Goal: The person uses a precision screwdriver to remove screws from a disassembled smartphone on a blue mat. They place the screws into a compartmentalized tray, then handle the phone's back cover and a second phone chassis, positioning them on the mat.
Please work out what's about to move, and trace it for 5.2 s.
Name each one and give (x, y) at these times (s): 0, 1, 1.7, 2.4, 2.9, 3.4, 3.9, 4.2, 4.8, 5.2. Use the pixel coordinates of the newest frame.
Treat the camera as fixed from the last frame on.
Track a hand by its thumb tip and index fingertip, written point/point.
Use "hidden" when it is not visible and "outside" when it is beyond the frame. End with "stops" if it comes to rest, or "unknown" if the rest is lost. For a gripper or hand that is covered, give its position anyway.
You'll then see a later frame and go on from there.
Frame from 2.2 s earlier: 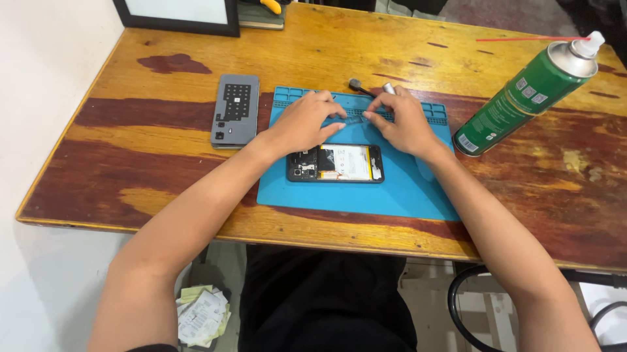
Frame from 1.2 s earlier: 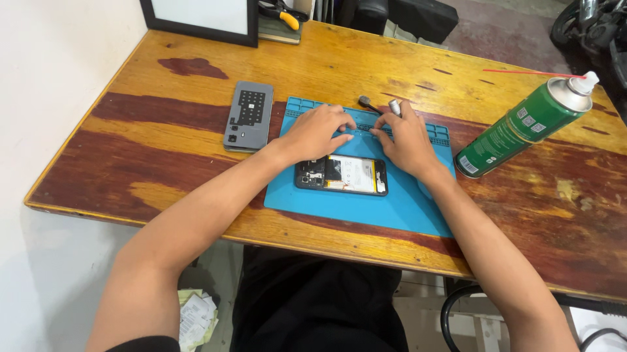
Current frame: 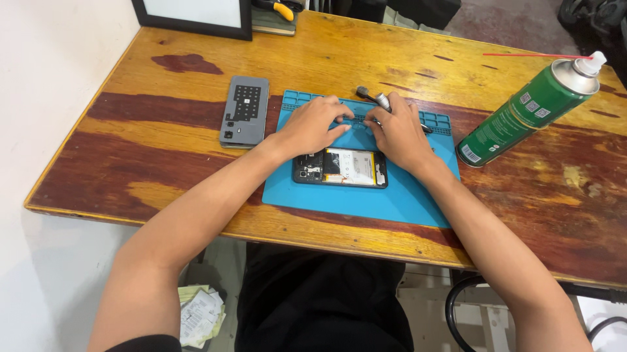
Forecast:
silver precision screwdriver: (383, 102) (381, 103) (380, 113) (405, 99) (416, 94) (421, 99) (426, 101) (431, 101) (438, 111) (437, 111)
left hand: (347, 129)/(350, 119) (346, 124)/(345, 121) (344, 138)/(345, 136) (356, 142)/(360, 138) (364, 137)/(357, 134) (374, 126)/(368, 129) (375, 121)/(366, 137) (376, 128)/(376, 131) (372, 121)/(379, 129) (371, 119)/(373, 130)
right hand: (369, 126)/(369, 119) (367, 127)/(366, 120) (371, 142)/(368, 138) (386, 124)/(384, 113) (406, 105)/(424, 58) (401, 108)/(436, 67) (405, 108)/(444, 74) (411, 106)/(452, 76) (411, 116)/(466, 95) (414, 113)/(467, 97)

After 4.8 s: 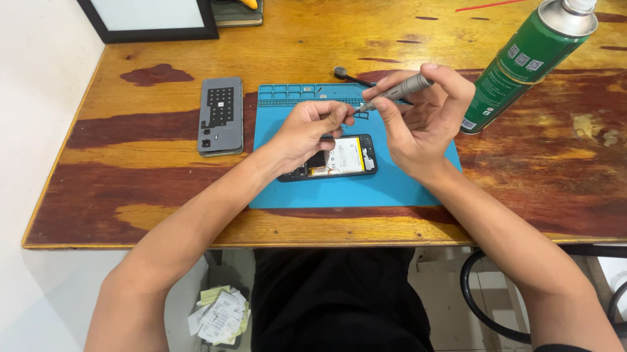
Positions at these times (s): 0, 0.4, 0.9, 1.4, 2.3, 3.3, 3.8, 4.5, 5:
silver precision screwdriver: (397, 92) (397, 91) (403, 87) (398, 92) (386, 98) (386, 135) (383, 140) (389, 135) (387, 135)
tiny screw: (352, 113) (349, 111) (350, 111) (349, 115) (370, 134) hidden hidden hidden hidden
left hand: (344, 109)/(355, 114) (341, 107)/(348, 117) (344, 111)/(349, 119) (343, 114)/(348, 123) (370, 141)/(369, 138) (370, 189)/(373, 172) (357, 166)/(367, 143) (334, 127)/(339, 120) (342, 126)/(337, 122)
right hand: (376, 99)/(425, 68) (380, 95)/(427, 70) (384, 89)/(436, 65) (379, 97)/(431, 73) (372, 104)/(396, 64) (377, 142)/(390, 110) (384, 146)/(387, 116) (398, 135)/(397, 116) (388, 145)/(390, 116)

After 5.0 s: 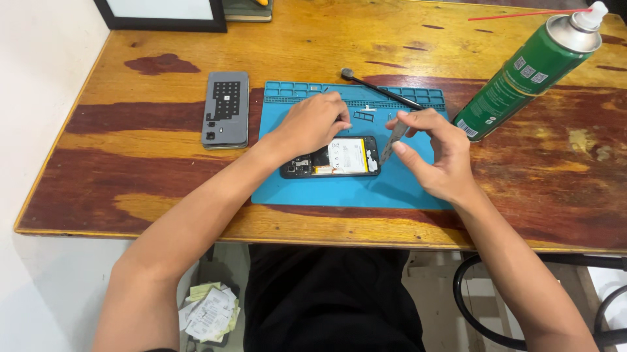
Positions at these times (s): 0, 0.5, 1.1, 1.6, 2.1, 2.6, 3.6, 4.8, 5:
silver precision screwdriver: (395, 138) (393, 139) (420, 123) (437, 119) (432, 117) (427, 122) (419, 128) (389, 138) (385, 141)
left hand: (348, 127)/(343, 122) (345, 126)/(346, 122) (365, 116)/(364, 130) (370, 136)/(365, 145) (362, 119)/(364, 131) (364, 112)/(369, 132) (369, 118)/(370, 137) (376, 153)/(366, 168) (371, 144)/(370, 151)
right hand: (395, 148)/(399, 119) (386, 155)/(394, 121) (414, 128)/(449, 104) (438, 118)/(483, 103) (436, 115)/(474, 99) (429, 123)/(471, 113) (418, 130)/(458, 124) (384, 140)/(395, 113) (383, 146)/(387, 118)

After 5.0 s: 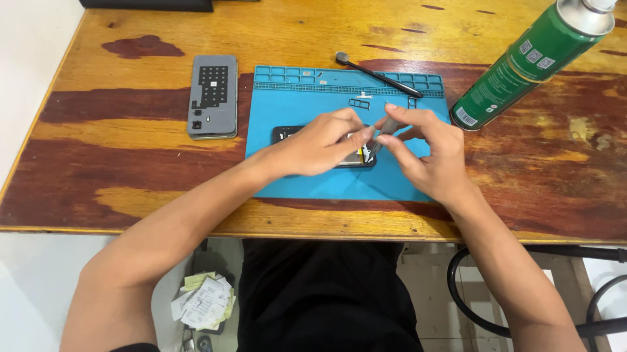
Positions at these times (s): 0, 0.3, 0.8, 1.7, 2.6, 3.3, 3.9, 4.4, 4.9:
silver precision screwdriver: (384, 133) (383, 137) (375, 137) (373, 146) (379, 143) (396, 112) (396, 62) (396, 71) (400, 71)
opened black smartphone with exposed battery: (323, 147) (323, 147) (323, 147) (323, 147) (325, 148) (328, 163) stops
left hand: (369, 135)/(367, 142) (358, 113)/(365, 133) (354, 107)/(361, 134) (347, 117)/(353, 117) (314, 181)/(329, 120) (340, 146)/(336, 120) (351, 119)/(342, 117) (351, 111)/(348, 116) (348, 93)/(343, 117)
right hand: (381, 138)/(386, 108) (382, 142)/(385, 117) (379, 156)/(381, 125) (384, 160)/(378, 126) (380, 161)/(385, 127) (393, 123)/(397, 89) (391, 64)/(414, 31) (392, 74)/(419, 43) (394, 76)/(429, 46)

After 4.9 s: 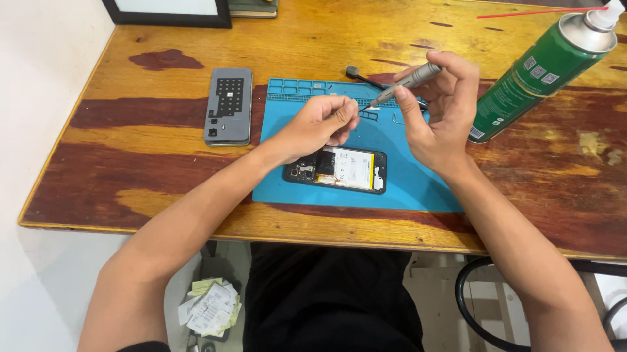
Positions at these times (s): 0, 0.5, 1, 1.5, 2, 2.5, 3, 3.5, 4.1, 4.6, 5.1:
silver precision screwdriver: (404, 84) (412, 88) (409, 94) (412, 97) (404, 100) (360, 84) (330, 112) (327, 120) (322, 122) (316, 123) (323, 121)
tiny screw: (357, 111) (356, 116) (358, 117) (357, 116) (355, 117) (331, 114) (314, 148) hidden hidden hidden hidden
left hand: (355, 105)/(350, 127) (352, 114)/(350, 128) (353, 116)/(354, 129) (352, 111)/(351, 127) (352, 114)/(353, 127) (333, 92)/(332, 110) (317, 95)/(318, 136) (321, 97)/(316, 147) (305, 77)/(315, 120) (308, 86)/(294, 116) (312, 91)/(295, 118)
right hand: (398, 89)/(431, 62) (406, 92)/(449, 66) (401, 98)/(443, 71) (405, 100)/(451, 76) (395, 107)/(439, 82) (357, 86)/(381, 48) (326, 119)/(339, 80) (324, 127)/(333, 96) (321, 130)/(326, 103) (315, 141)/(321, 105) (337, 126)/(341, 107)

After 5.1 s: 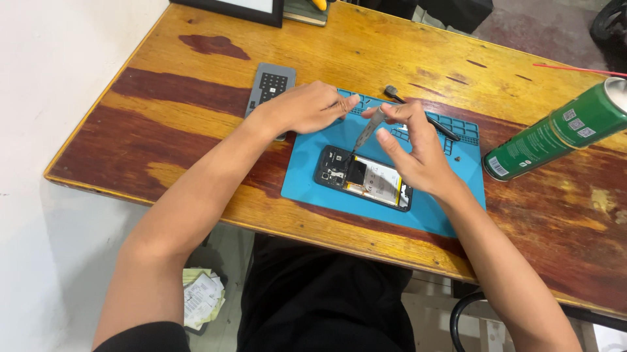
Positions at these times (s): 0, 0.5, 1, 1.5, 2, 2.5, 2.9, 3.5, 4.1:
silver precision screwdriver: (368, 130) (372, 133) (456, 87) (457, 87) (451, 96) (442, 102) (399, 127) (365, 151) (359, 156)
tiny screw: hidden hidden hidden hidden (391, 124) (384, 133) (364, 157) hidden hidden
left hand: (359, 100)/(332, 122) (361, 103)/(345, 122) (386, 146)/(387, 139) (391, 146)/(387, 144) (388, 129)/(381, 139) (386, 134)/(381, 143) (356, 165)/(359, 160) (329, 189)/(340, 182) (327, 163)/(342, 167)
right hand: (382, 137)/(389, 120) (368, 138)/(388, 120) (448, 91)/(486, 77) (449, 88)/(488, 74) (455, 95)/(497, 78) (443, 103)/(487, 84) (393, 134)/(425, 111) (362, 157)/(378, 126) (351, 168)/(365, 137)

